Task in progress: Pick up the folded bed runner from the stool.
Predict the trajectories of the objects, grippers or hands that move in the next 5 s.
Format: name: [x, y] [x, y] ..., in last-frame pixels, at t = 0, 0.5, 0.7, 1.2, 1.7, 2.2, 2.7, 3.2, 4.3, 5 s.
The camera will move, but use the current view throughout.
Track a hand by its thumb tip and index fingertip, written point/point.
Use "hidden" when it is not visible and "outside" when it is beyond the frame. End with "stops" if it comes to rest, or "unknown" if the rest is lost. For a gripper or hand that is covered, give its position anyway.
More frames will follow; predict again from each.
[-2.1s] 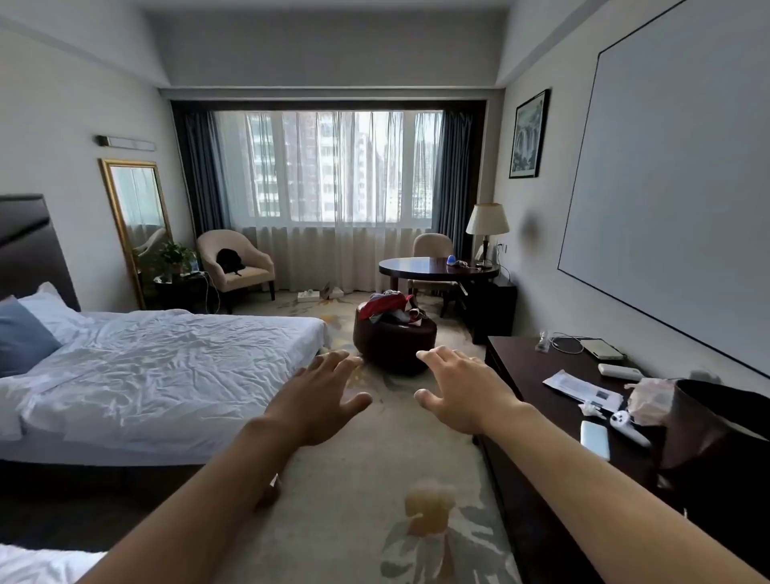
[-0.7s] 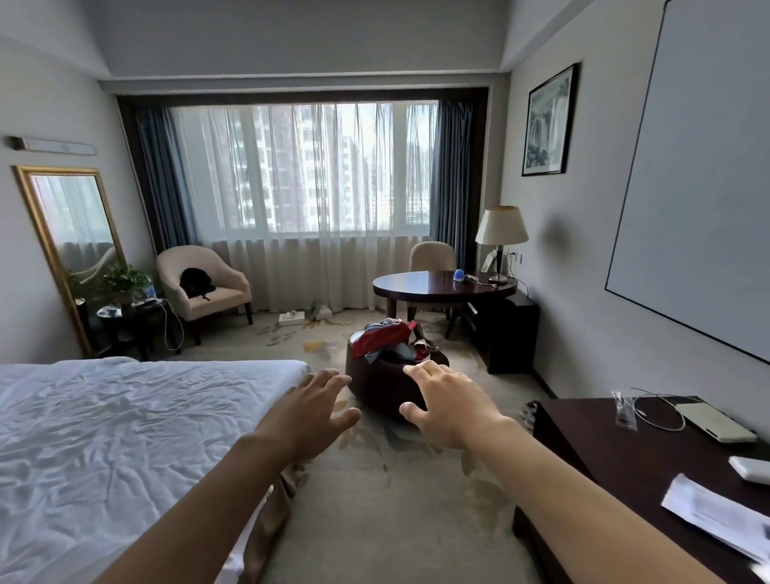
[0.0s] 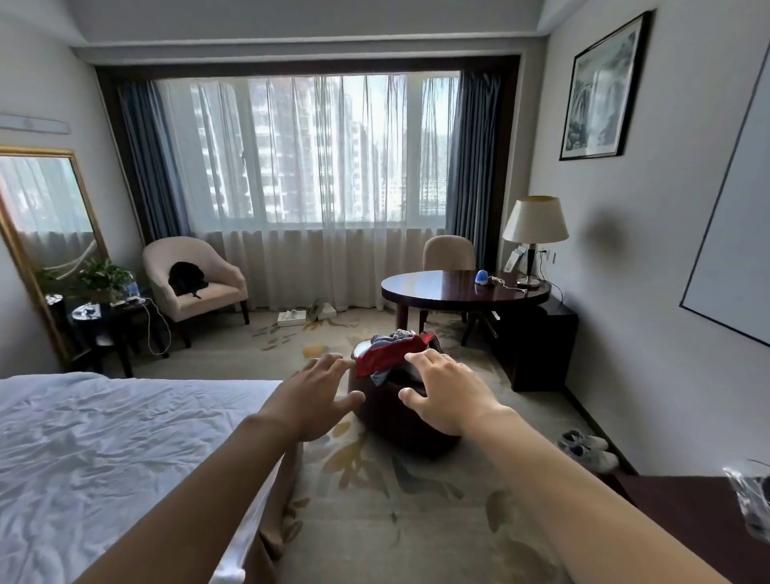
grey-blue and red bed runner: [390, 353] [390, 353] [390, 353] [390, 353] [390, 353] [390, 353] [390, 353] [399, 349] [372, 311] [349, 305]
left hand: [364, 392]/[355, 355] [368, 317]/[364, 298] [372, 302]/[368, 287] [375, 278]/[371, 269] [378, 271]/[376, 263] [392, 285]/[391, 282] [390, 336]/[393, 328] [387, 353]/[393, 351] [362, 305]/[366, 305] [341, 297]/[336, 291]
right hand: [400, 387]/[407, 350] [384, 320]/[390, 301] [386, 304]/[391, 290] [388, 278]/[391, 268] [388, 273]/[392, 266] [397, 289]/[401, 286] [396, 334]/[395, 325] [400, 349]/[397, 348] [376, 303]/[372, 303] [342, 288]/[338, 285]

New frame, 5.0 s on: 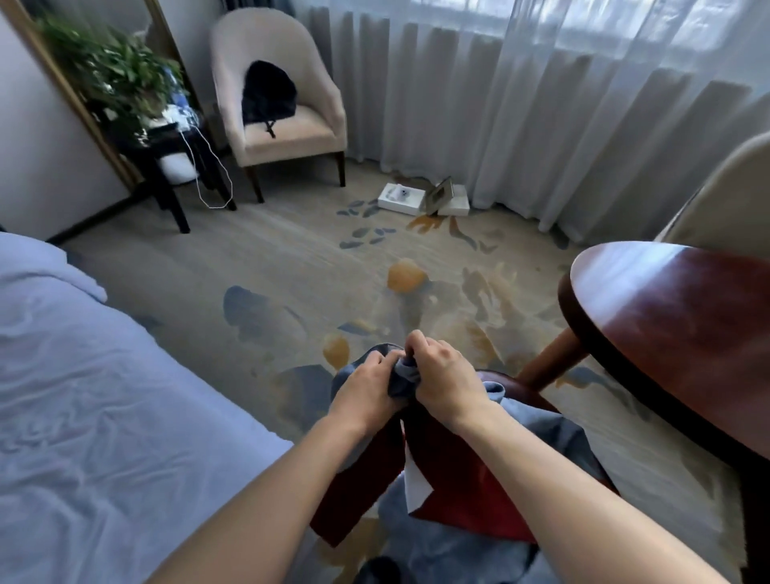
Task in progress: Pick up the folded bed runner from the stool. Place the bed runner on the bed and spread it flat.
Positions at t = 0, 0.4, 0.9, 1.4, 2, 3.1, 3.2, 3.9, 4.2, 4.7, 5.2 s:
grey-blue and red bed runner: [423, 443] [443, 429] [469, 435] [523, 450] [520, 472] [506, 418] [499, 411] [455, 382] [380, 399] [133, 500] outside
left hand: [411, 396]/[408, 358] [394, 372]/[407, 359] [424, 389]/[442, 382] [521, 417]/[529, 419] [516, 454]/[536, 454] [504, 390]/[512, 389] [498, 383]/[503, 381] [437, 347]/[441, 340] [357, 356]/[368, 348] [86, 441]/[102, 419] outside
right hand: [424, 374]/[415, 357] [458, 447]/[468, 377] [477, 464]/[500, 407] [523, 479]/[555, 441] [545, 484]/[541, 482] [495, 419]/[513, 397] [506, 416]/[510, 397] [472, 376]/[469, 350] [405, 384]/[397, 361] [213, 421]/[193, 409] outside

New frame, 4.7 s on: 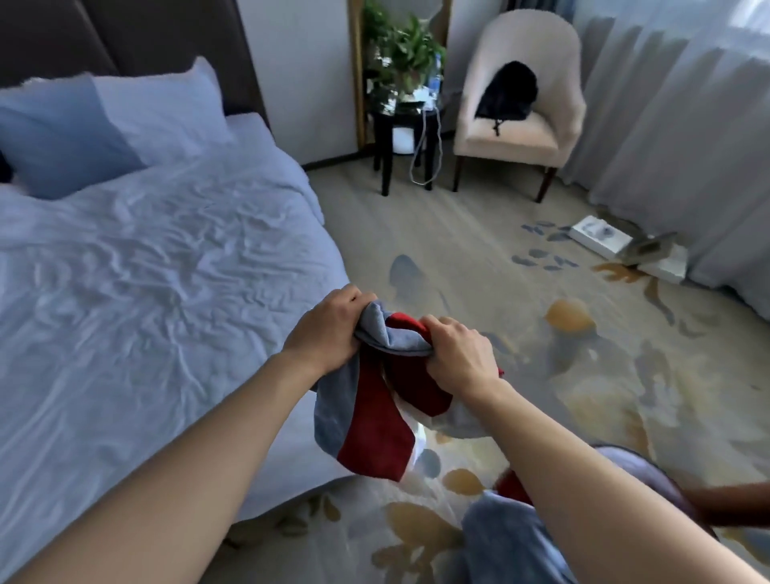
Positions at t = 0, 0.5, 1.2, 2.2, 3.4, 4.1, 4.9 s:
grey-blue and red bed runner: [387, 379] [241, 353] [135, 353] [192, 388] [214, 349] stops
grey-blue and red bed runner: [511, 536] [511, 536] [511, 536] [511, 536] [511, 536] [511, 536] outside
left hand: [365, 320]/[379, 310] [93, 321]/[103, 296] outside [89, 369]/[105, 337] [466, 493]/[515, 467] outside outside
right hand: [436, 355]/[426, 337] [201, 309]/[178, 288] [69, 287]/[50, 276] [147, 353]/[134, 327] outside/[550, 538] outside outside

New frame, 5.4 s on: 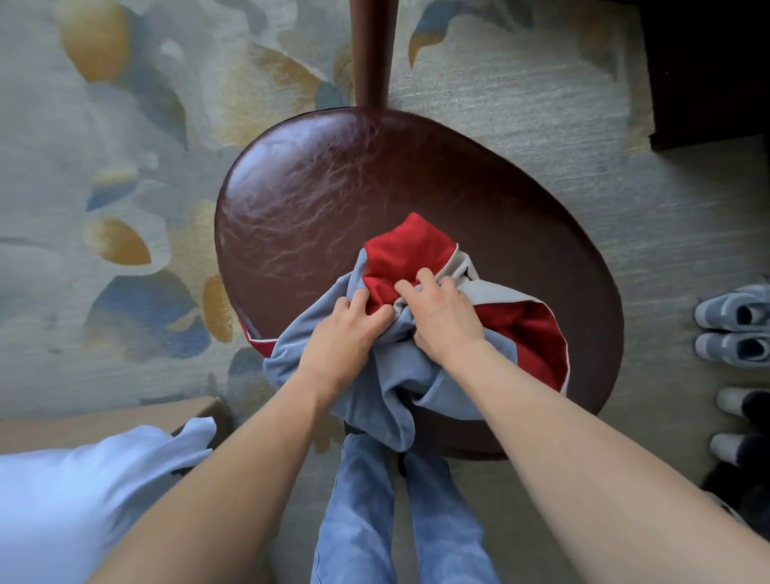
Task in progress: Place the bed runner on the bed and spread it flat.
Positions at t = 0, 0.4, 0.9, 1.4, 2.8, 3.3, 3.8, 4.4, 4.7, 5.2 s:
grey-blue and red bed runner: [403, 337] [388, 343] [329, 332] [101, 551] outside outside outside outside outside outside
left hand: [354, 332]/[379, 316] [349, 313]/[369, 309] [199, 320]/[246, 303] outside unknown
right hand: [429, 320]/[408, 293] [421, 313]/[409, 296] [344, 317]/[323, 283] outside unknown

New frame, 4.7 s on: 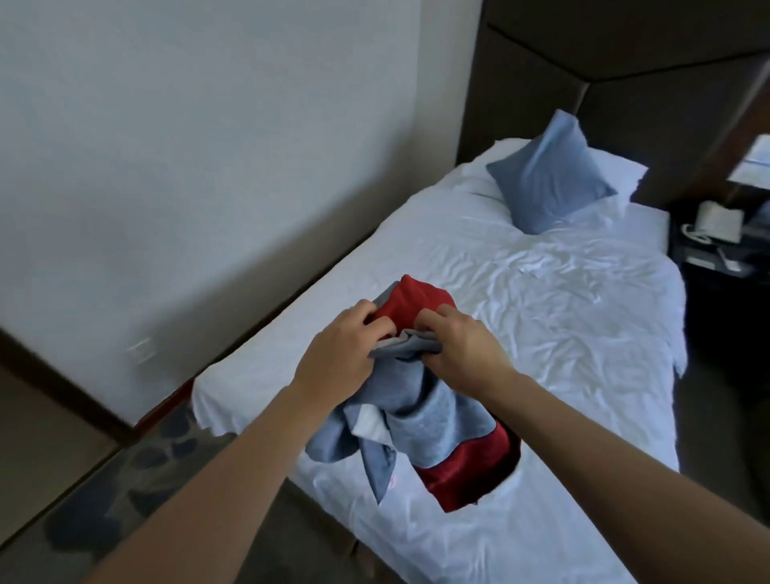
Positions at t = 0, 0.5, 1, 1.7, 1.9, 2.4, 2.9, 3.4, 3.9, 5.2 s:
grey-blue and red bed runner: [411, 395] [423, 328] [407, 382] [387, 356] [393, 373] [390, 359] [374, 349] [373, 361] [371, 357] [368, 349]
left hand: [367, 344]/[385, 337] [407, 294]/[415, 294] [399, 372]/[413, 372] [342, 349]/[349, 346] [350, 363]/[355, 363] [344, 332]/[349, 334] [347, 314]/[347, 316] [322, 319]/[323, 316] [311, 317]/[315, 320] [335, 309]/[336, 312]
right hand: [428, 353]/[424, 335] [440, 318]/[441, 304] [415, 389]/[419, 372] [371, 330]/[369, 332] [376, 340]/[374, 343] [372, 325]/[367, 329] [353, 307]/[347, 308] [350, 326]/[349, 328] [350, 330]/[351, 333] [370, 313]/[368, 308]

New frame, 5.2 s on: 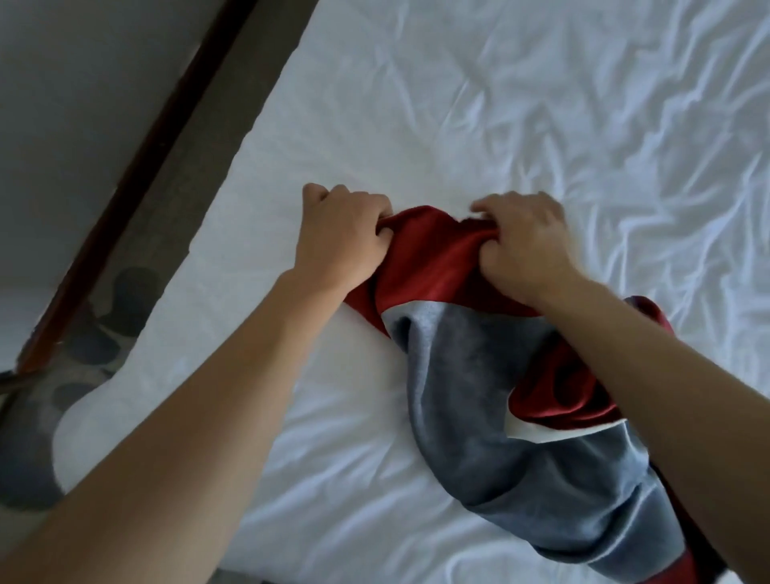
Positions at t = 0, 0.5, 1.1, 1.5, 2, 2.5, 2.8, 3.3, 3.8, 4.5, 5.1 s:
grey-blue and red bed runner: [517, 391] [511, 384] [533, 392] [533, 390] [531, 388] [538, 395] [534, 391] [521, 394] [481, 366] [355, 325] [308, 277]
left hand: [382, 220]/[385, 224] [379, 232]/[382, 229] [452, 252]/[440, 259] [432, 242]/[433, 250] [427, 244]/[419, 256] [438, 253]/[427, 268] [443, 250]/[439, 253] [417, 268]/[405, 269] [368, 278]/[356, 280] [212, 258]/[192, 278] [168, 239]/[157, 254]
right hand: [497, 244]/[479, 212] [439, 229]/[429, 218] [453, 209]/[441, 198] [452, 230]/[412, 214] [439, 211]/[421, 198] [462, 215]/[437, 206] [477, 183]/[460, 183] [434, 226]/[409, 223] [389, 202]/[376, 201] [240, 202]/[240, 204] [174, 206]/[180, 213]

